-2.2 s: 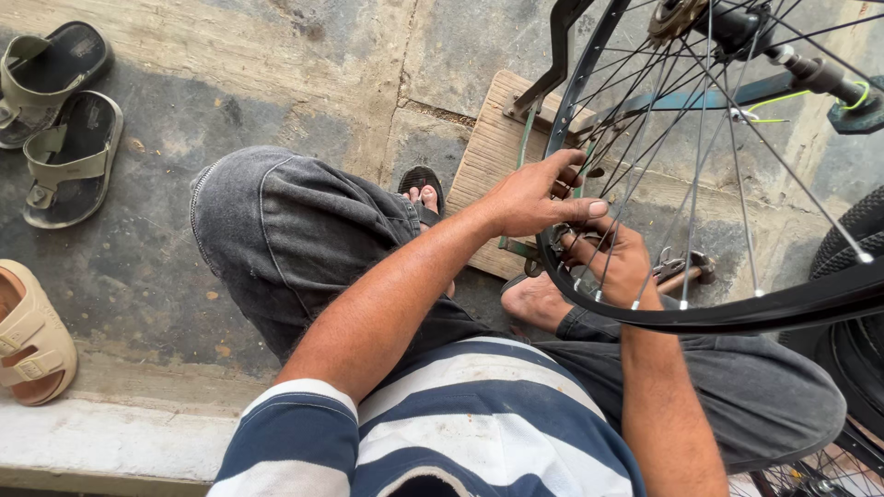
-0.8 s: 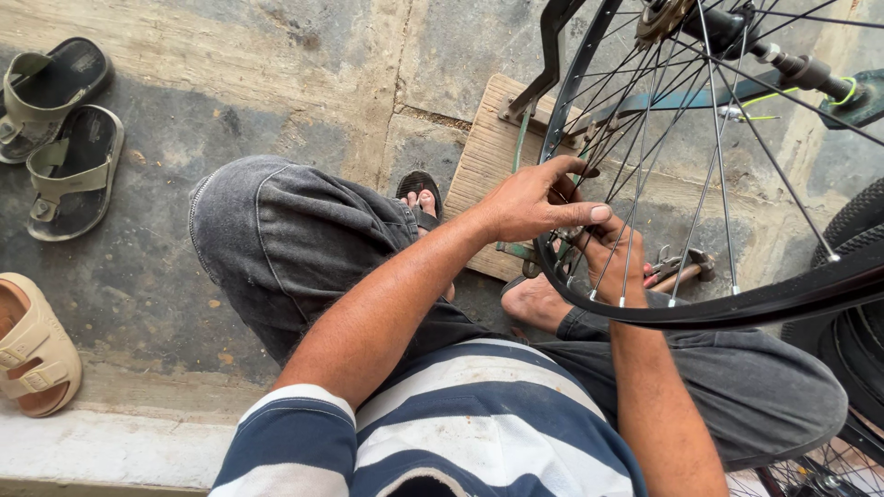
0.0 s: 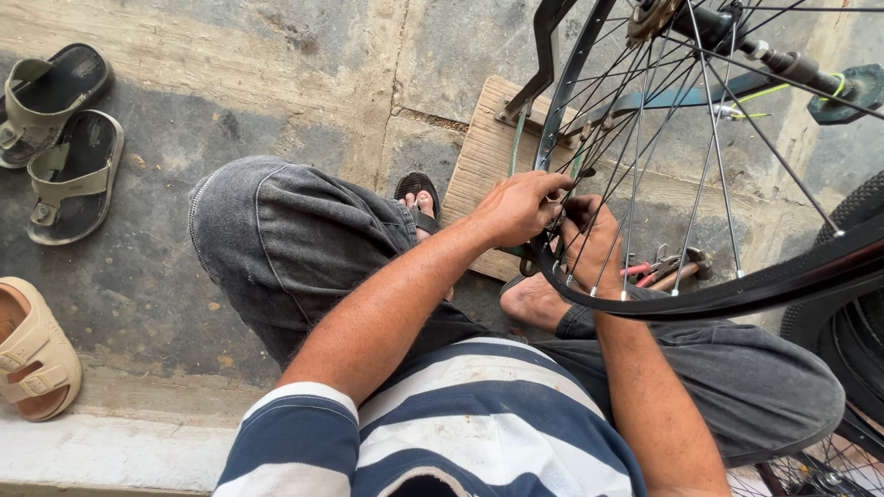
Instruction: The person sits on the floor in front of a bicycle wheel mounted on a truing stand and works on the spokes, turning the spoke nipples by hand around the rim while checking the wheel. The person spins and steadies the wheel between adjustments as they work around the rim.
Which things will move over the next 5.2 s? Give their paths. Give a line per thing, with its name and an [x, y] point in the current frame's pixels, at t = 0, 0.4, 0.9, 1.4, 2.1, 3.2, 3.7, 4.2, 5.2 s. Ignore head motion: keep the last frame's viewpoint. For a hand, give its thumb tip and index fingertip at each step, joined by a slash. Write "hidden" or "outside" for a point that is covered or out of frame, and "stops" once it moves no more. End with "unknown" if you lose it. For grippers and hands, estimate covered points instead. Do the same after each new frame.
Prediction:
black spoked bicycle wheel: [702, 25] [697, 25] [697, 29] [674, 36] [639, 36] [800, 29] [677, 28] [667, 38] [661, 40]
small round metal spoke wrench: [561, 207] hidden hidden hidden hidden hidden [604, 222] [595, 216] [594, 217]
left hand: [556, 208]/[568, 181] [561, 240]/[557, 213] [578, 250]/[572, 232] [585, 237]/[555, 215] [534, 233]/[538, 199] [686, 286]/[675, 241] [531, 297]/[543, 269] [532, 298]/[545, 273] [532, 295]/[538, 271]
right hand: [561, 213]/[567, 206] [558, 244]/[555, 233] [555, 288]/[564, 272] [546, 287]/[549, 267] [556, 233]/[558, 225] [555, 236]/[573, 194] [596, 226]/[621, 201] [588, 220]/[608, 198] [584, 221]/[603, 200]

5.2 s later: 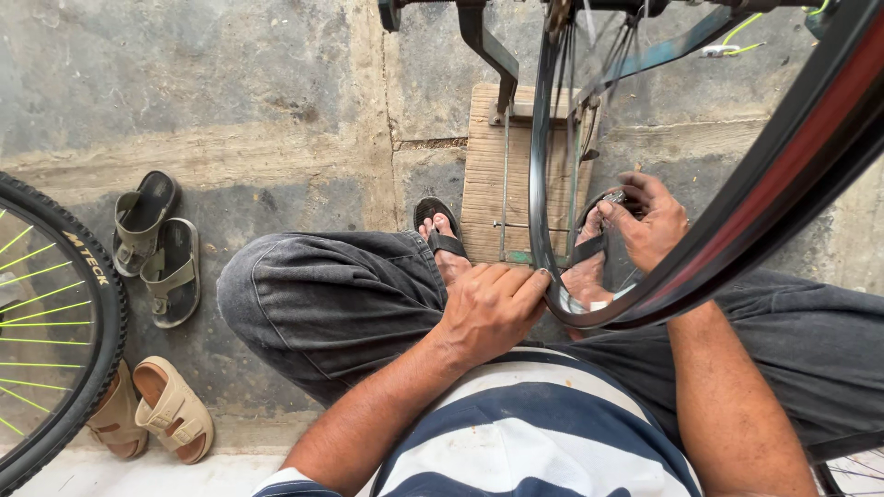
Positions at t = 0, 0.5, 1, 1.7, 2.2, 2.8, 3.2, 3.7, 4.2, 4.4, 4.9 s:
black spoked bicycle wheel: [605, 8] [607, 7] [609, 7] outside outside outside outside outside outside outside [618, 9]
small round metal spoke wrench: [615, 197] [612, 198] [610, 201] [576, 228] [580, 246] [595, 222] [586, 235] [582, 238] [571, 244] [566, 247] [629, 208]
left hand: [543, 302]/[541, 277] [541, 304]/[548, 277] [559, 328]/[552, 291] [580, 197]/[562, 152] [586, 205]/[579, 167] [584, 200]/[571, 161] [590, 206]/[581, 177] [592, 206]/[583, 175] [583, 208]/[576, 177] [585, 212]/[577, 186] [647, 327]/[630, 274]
right hand: [603, 205]/[623, 176] [604, 206]/[621, 177] [604, 210]/[621, 183] [583, 236]/[576, 198] [598, 250]/[575, 226] [601, 232]/[600, 210] [581, 213]/[582, 208] [581, 223]/[573, 212] [573, 232]/[572, 223] [579, 254]/[569, 236] [623, 229]/[631, 191]

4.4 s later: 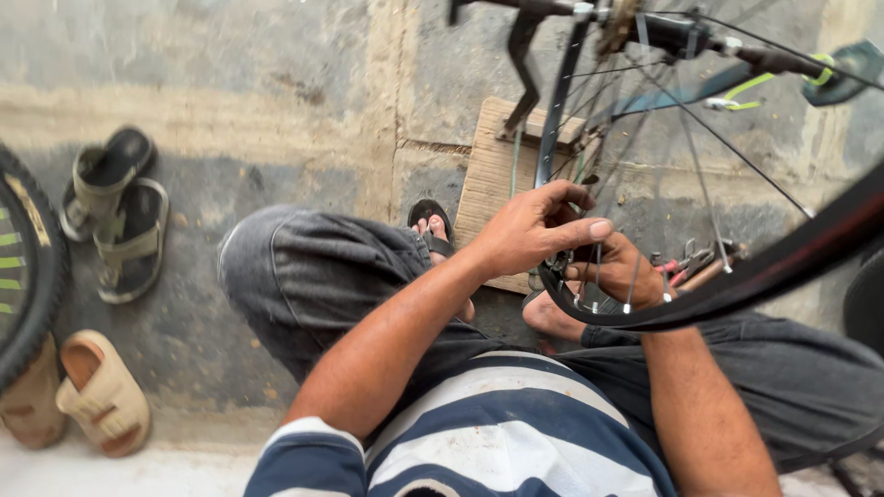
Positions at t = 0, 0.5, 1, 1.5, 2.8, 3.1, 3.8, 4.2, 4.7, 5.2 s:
black spoked bicycle wheel: [663, 33] [694, 42] [638, 51] [639, 51] [643, 52] [643, 56] [676, 30] stops
small round metal spoke wrench: [558, 262] [620, 233] [602, 231] hidden hidden hidden hidden [568, 235] stops
left hand: [598, 228]/[585, 205] [677, 332]/[666, 282] [540, 313]/[545, 280] [546, 310]/[546, 282] [548, 316]/[555, 291] [546, 316]/[554, 292] [576, 190]/[564, 167] [568, 207]/[569, 183] [574, 215]/[573, 195] [573, 216]/[572, 201]
right hand: [570, 270]/[561, 252] [614, 251]/[624, 218] [604, 234]/[605, 216] [569, 248]/[565, 251] [567, 240]/[565, 252] [569, 239]/[559, 251] [580, 225]/[577, 216] [566, 229]/[562, 219] [575, 241]/[566, 231] [570, 241]/[565, 228]

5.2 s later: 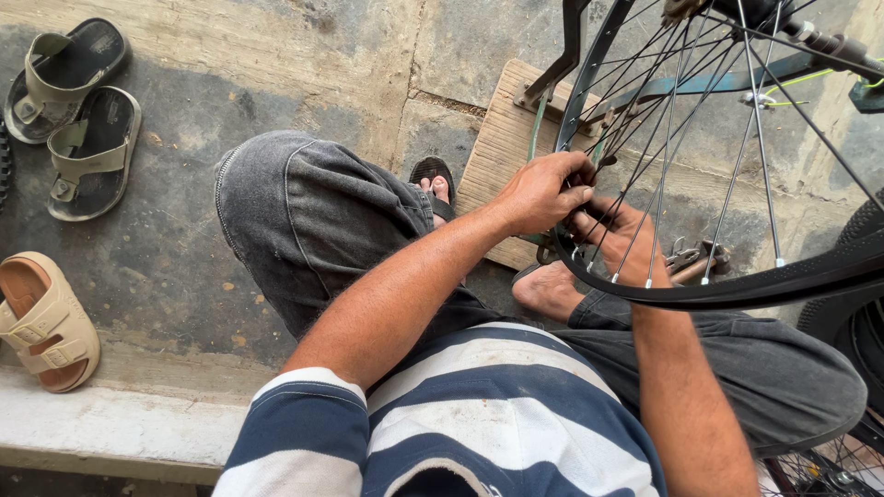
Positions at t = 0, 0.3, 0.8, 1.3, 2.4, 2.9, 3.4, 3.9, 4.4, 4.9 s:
black spoked bicycle wheel: [735, 10] [732, 12] [729, 16] [703, 12] [733, 13] [739, 6] [750, 7] stops
small round metal spoke wrench: [581, 218] [584, 217] [581, 225] [567, 166] hidden [629, 241] [628, 232] [596, 230] [580, 229] [579, 224]
left hand: [588, 194]/[588, 179] [590, 231]/[583, 204] [584, 224]/[573, 206] [561, 169]/[553, 155] [570, 126]/[568, 107] [616, 165]/[596, 148] [619, 186]/[605, 158] stops
right hand: [577, 220]/[573, 206] [588, 240]/[599, 207] [566, 268]/[574, 245] [612, 178]/[624, 170] [535, 269]/[529, 251] [638, 227]/[630, 216] [621, 226]/[620, 211] [605, 220]/[599, 210] [590, 223]/[585, 209] [573, 222]/[575, 208]

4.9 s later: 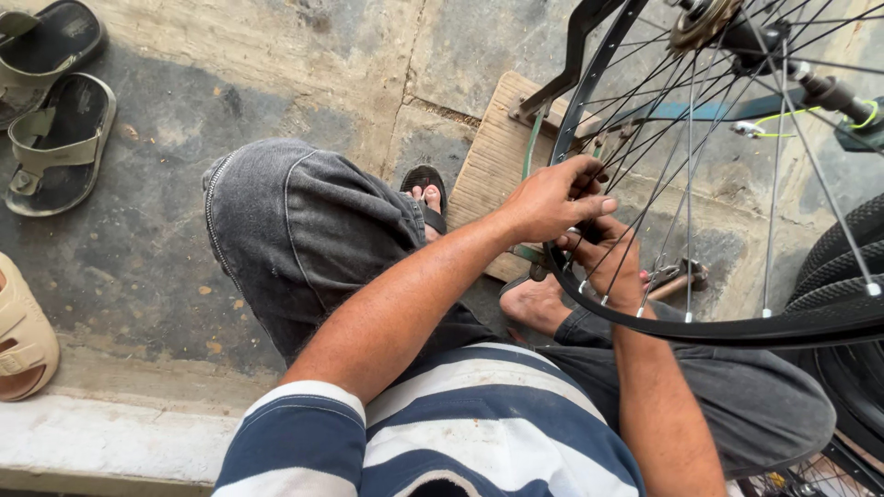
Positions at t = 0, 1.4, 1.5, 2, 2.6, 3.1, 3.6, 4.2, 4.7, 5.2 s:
black spoked bicycle wheel: [743, 39] [728, 46] [725, 46] [708, 43] [701, 40] [699, 43] [688, 53] [677, 47] stops
small round metal spoke wrench: [569, 239] hidden hidden hidden [576, 218] hidden hidden hidden hidden hidden
left hand: [612, 206]/[598, 173] [618, 221]/[601, 190] [614, 218]/[596, 188] [598, 218]/[590, 185] [593, 190]/[584, 153] [592, 197]/[578, 159] [564, 192]/[555, 154] [570, 177]/[559, 149] [571, 174]/[558, 150] [566, 180]/[558, 149]
right hand: [563, 237]/[565, 224] [556, 235]/[553, 227] [553, 228]/[551, 226] [542, 243]/[539, 235] [572, 218]/[577, 200] [546, 228]/[551, 204] [526, 215]/[545, 199] [539, 208]/[552, 173] [544, 216]/[534, 189] [546, 218]/[552, 186]

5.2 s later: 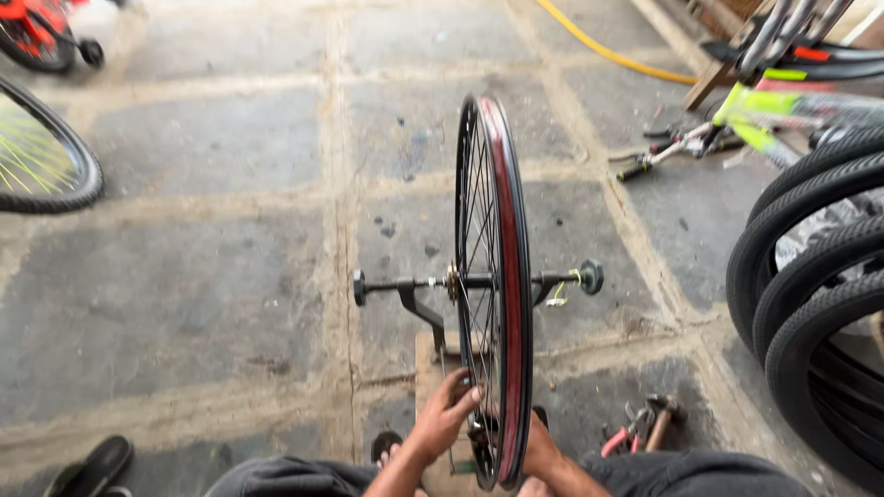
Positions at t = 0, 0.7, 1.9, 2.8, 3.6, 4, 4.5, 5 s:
black spoked bicycle wheel: [489, 282] [488, 281] [484, 279] [485, 280] [487, 280] [485, 281] [508, 269] [513, 266]
small round metal spoke wrench: hidden hidden [549, 399] [542, 391] [544, 396] [525, 409] [505, 421] hidden
left hand: [476, 390]/[469, 369] [476, 387]/[470, 370] [490, 494]/[486, 465] outside/[486, 474] outside/[487, 478] outside/[491, 475] [492, 387]/[491, 378] [514, 429]/[501, 414]
right hand: [483, 426]/[477, 398] [473, 435]/[467, 412] [536, 402]/[543, 385] [529, 397]/[538, 379] [530, 397]/[538, 381] [521, 416]/[520, 392] [504, 428]/[499, 407] [514, 443]/[508, 415]

